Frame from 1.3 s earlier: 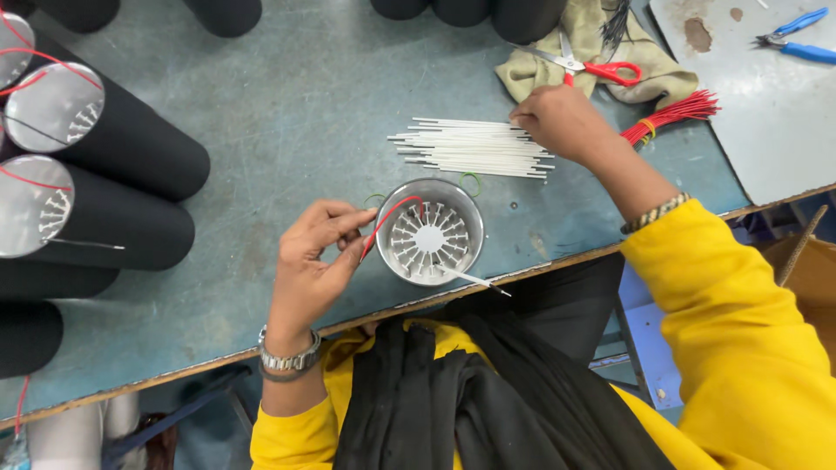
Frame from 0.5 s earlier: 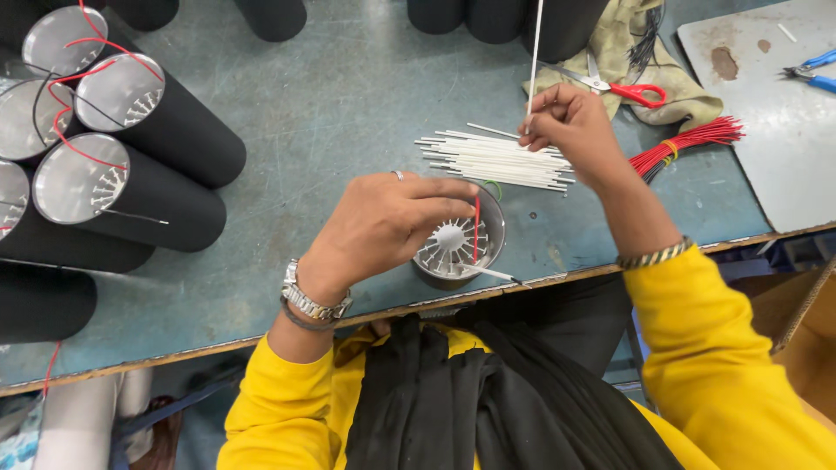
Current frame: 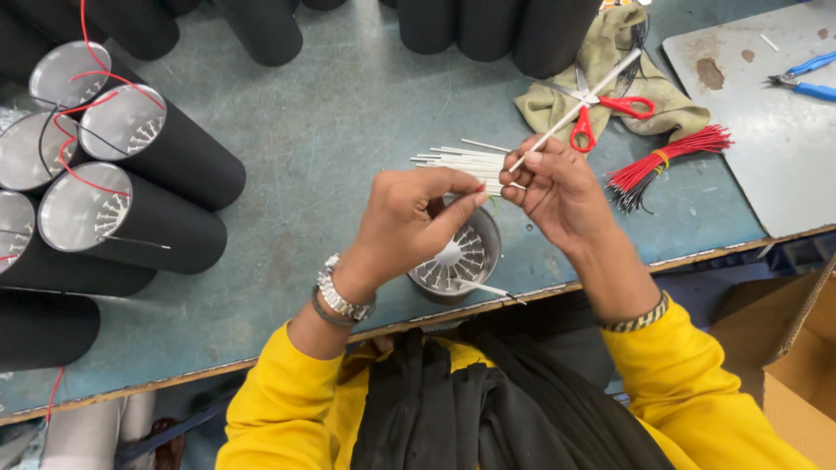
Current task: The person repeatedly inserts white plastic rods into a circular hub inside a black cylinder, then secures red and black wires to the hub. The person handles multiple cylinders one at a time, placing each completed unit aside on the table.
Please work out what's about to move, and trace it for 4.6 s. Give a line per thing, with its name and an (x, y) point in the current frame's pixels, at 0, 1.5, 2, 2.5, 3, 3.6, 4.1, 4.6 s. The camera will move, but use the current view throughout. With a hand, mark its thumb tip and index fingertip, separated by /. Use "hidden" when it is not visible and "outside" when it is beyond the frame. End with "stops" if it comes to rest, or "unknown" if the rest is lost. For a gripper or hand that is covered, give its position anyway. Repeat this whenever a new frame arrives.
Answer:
thin white plastic rod: (575, 111) (625, 106) (620, 77) (612, 67) (556, 87) (562, 120) (463, 167) (477, 180)
left hand: (483, 204)/(480, 189) (485, 230)/(489, 215) (488, 208)/(486, 198) (476, 202)/(476, 189) (476, 205)/(472, 192) (459, 225)/(455, 216) (438, 229)/(437, 228) (437, 231)/(438, 226)
right hand: (534, 155)/(528, 150) (530, 173)/(535, 162) (528, 164)/(535, 147) (514, 155)/(517, 143) (478, 186)/(480, 176) (476, 203)/(477, 191) (461, 223)/(457, 208) (469, 220)/(470, 211)

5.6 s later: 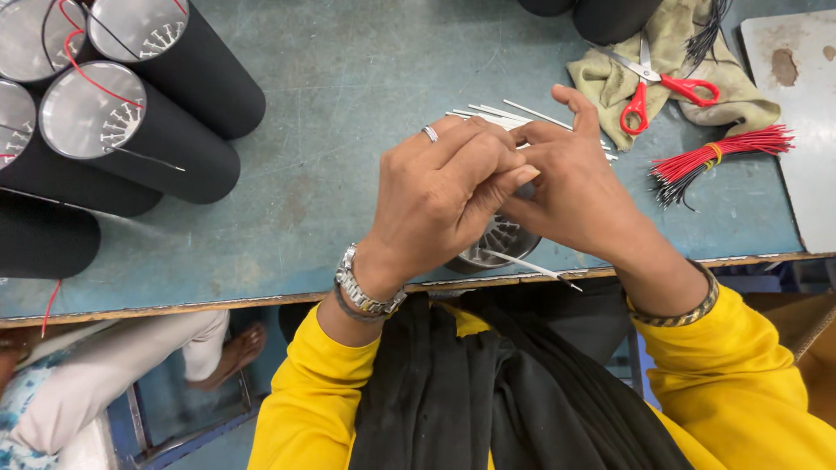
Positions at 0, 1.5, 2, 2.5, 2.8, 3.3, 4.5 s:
black cylinder with wired hub: (494, 242) hidden (508, 28) stops
black cylinder with wired hub: (137, 132) (137, 132) (182, 171) (209, 154) (414, 147) (499, 206) (496, 198)
thin white plastic rod: hidden hidden hidden hidden (653, 87) (673, 178) (627, 178)
right hand: (496, 196)/(498, 174) (583, 146)/(578, 135) (612, 128)/(609, 128) (661, 97)/(660, 92) (623, 143)/(620, 134) (607, 218)/(609, 207) (586, 204)/(587, 189)

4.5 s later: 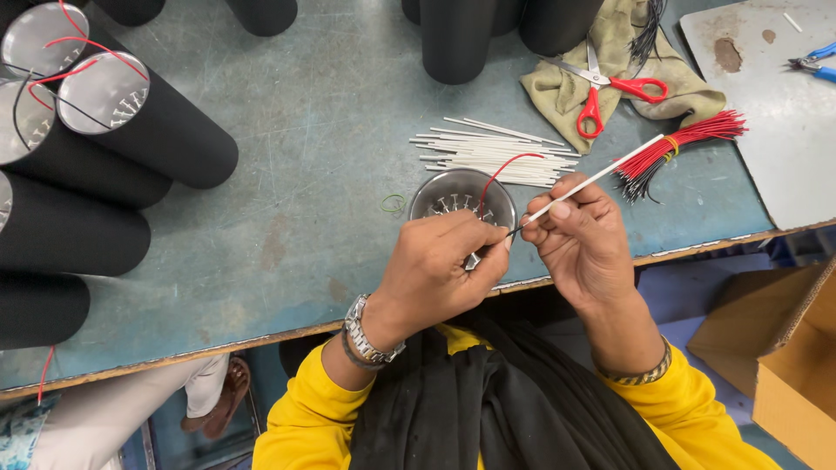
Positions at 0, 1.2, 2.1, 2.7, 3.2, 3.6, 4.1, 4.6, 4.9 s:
black cylinder with wired hub: (461, 215) (474, 228) (464, 232) (467, 233) (464, 231) (465, 224) (468, 225) (469, 222) (463, 224)
thin white plastic rod: (594, 178) (528, 174) (454, 234) (459, 225) (428, 225) hidden hidden hidden (458, 270)
left hand: (504, 244)/(499, 238) (473, 226)/(463, 215) (391, 246)/(385, 216) (452, 235)/(442, 194) (417, 236)/(426, 210) (468, 243)/(455, 228) (480, 212)/(456, 211) (479, 222)/(457, 224) (437, 153)/(453, 138)
right hand: (559, 208)/(558, 193) (479, 213)/(479, 198) (459, 239)/(454, 233) (459, 240)/(438, 219) (452, 235)/(443, 221) (467, 245)/(454, 225) (467, 229)/(469, 217) (464, 238)/(457, 229) (543, 165)/(537, 142)

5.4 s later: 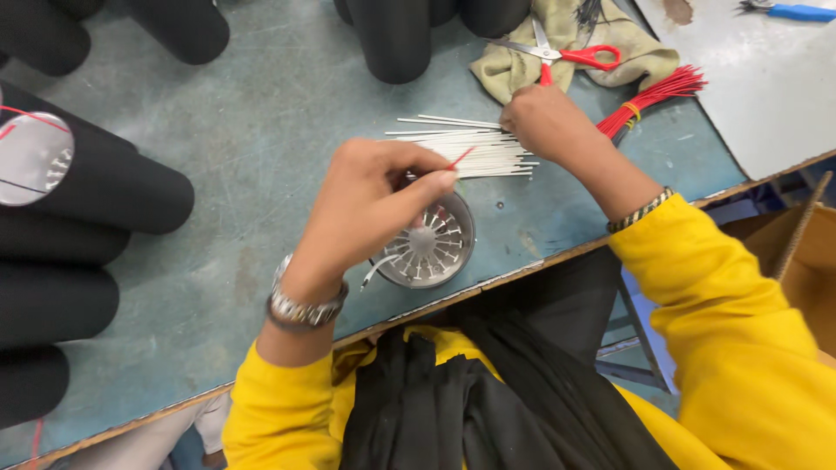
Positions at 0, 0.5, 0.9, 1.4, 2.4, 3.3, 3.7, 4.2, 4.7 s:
black cylinder with wired hub: (422, 238) (431, 231) (433, 230) (429, 229) (440, 230) (454, 228) (456, 226) (445, 226) (452, 230)
thin white plastic rod: hidden (522, 18) (509, 80) (528, 79) (581, 96) (504, 148) (510, 163) (511, 182) hidden
left hand: (445, 181)/(445, 176) (439, 211)/(440, 208) (455, 210)/(449, 214) (458, 203)/(452, 204) (464, 208)/(453, 200) (464, 218)/(457, 204) (466, 217)/(456, 204) (447, 201)/(452, 175) (497, 208)/(489, 180)
right hand: (514, 124)/(515, 126) (511, 103)/(499, 81) (488, 148)/(476, 141) (482, 158)/(475, 150) (486, 169)/(493, 153) (469, 210)/(466, 199) (472, 200)/(469, 186) (475, 209)/(468, 197) (470, 208)/(460, 195)

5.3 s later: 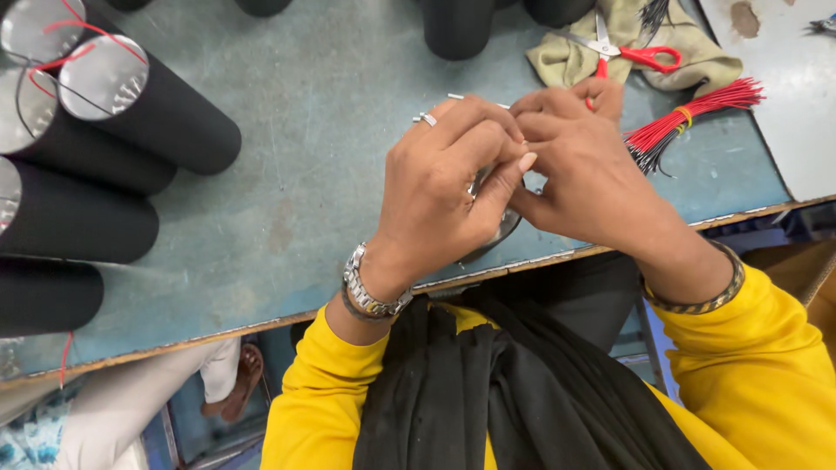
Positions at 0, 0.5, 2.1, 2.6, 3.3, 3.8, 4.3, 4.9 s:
black cylinder with wired hub: (486, 215) (495, 214) hidden (422, 11) (400, 27) stops
black cylinder with wired hub: (149, 104) (149, 104) (149, 104) (149, 104) (281, 140) (422, 244) stops
thin white plastic rod: hidden hidden hidden hidden hidden hidden (500, 62) (539, 110)
right hand: (506, 183)/(503, 156) (509, 193)/(492, 156) (517, 147)/(521, 127) (543, 140)/(544, 134) (545, 133)/(545, 124) (548, 103)/(550, 100) (537, 95)/(544, 94) (508, 172)/(499, 149)

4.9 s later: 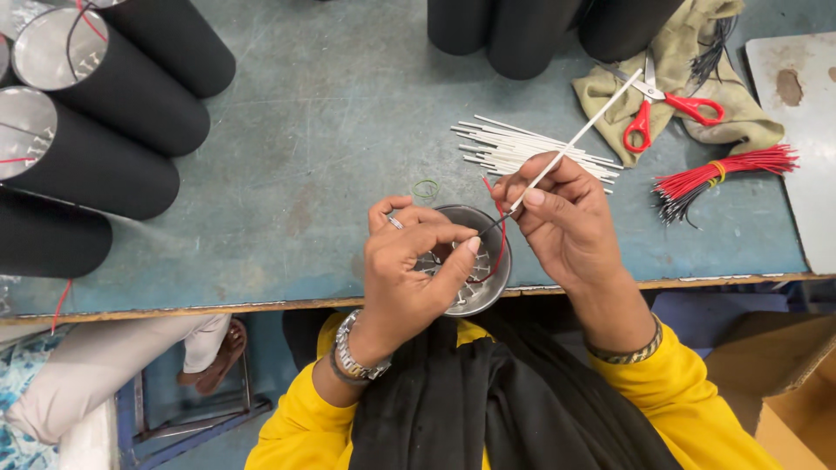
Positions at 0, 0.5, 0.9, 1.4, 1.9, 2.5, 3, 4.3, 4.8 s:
black cylinder with wired hub: (457, 261) (457, 260) (460, 263) (460, 260) (449, 262) (454, 262) (460, 267) (452, 228) (469, 227)
thin white plastic rod: (576, 140) (591, 140) (598, 149) (532, 206) (475, 261) (456, 238) (460, 227) (396, 236) (396, 236)
thin white plastic rod: hidden hidden hidden hidden hidden hidden hidden (526, 194) (614, 140)
left hand: (472, 244)/(467, 242) (471, 241)/(463, 240) (479, 240)/(467, 222) (453, 246)/(455, 230) (382, 227)/(369, 206) (415, 240)/(403, 211) (458, 236)/(447, 228) (486, 266)/(480, 260) (501, 263)/(501, 259)
right hand: (534, 195)/(529, 171) (530, 203)/(531, 178) (484, 229)/(489, 211) (463, 239)/(460, 227) (456, 261)/(447, 245) (446, 248)/(445, 242) (450, 246)/(461, 236) (566, 213)/(567, 208) (576, 209)/(578, 163)

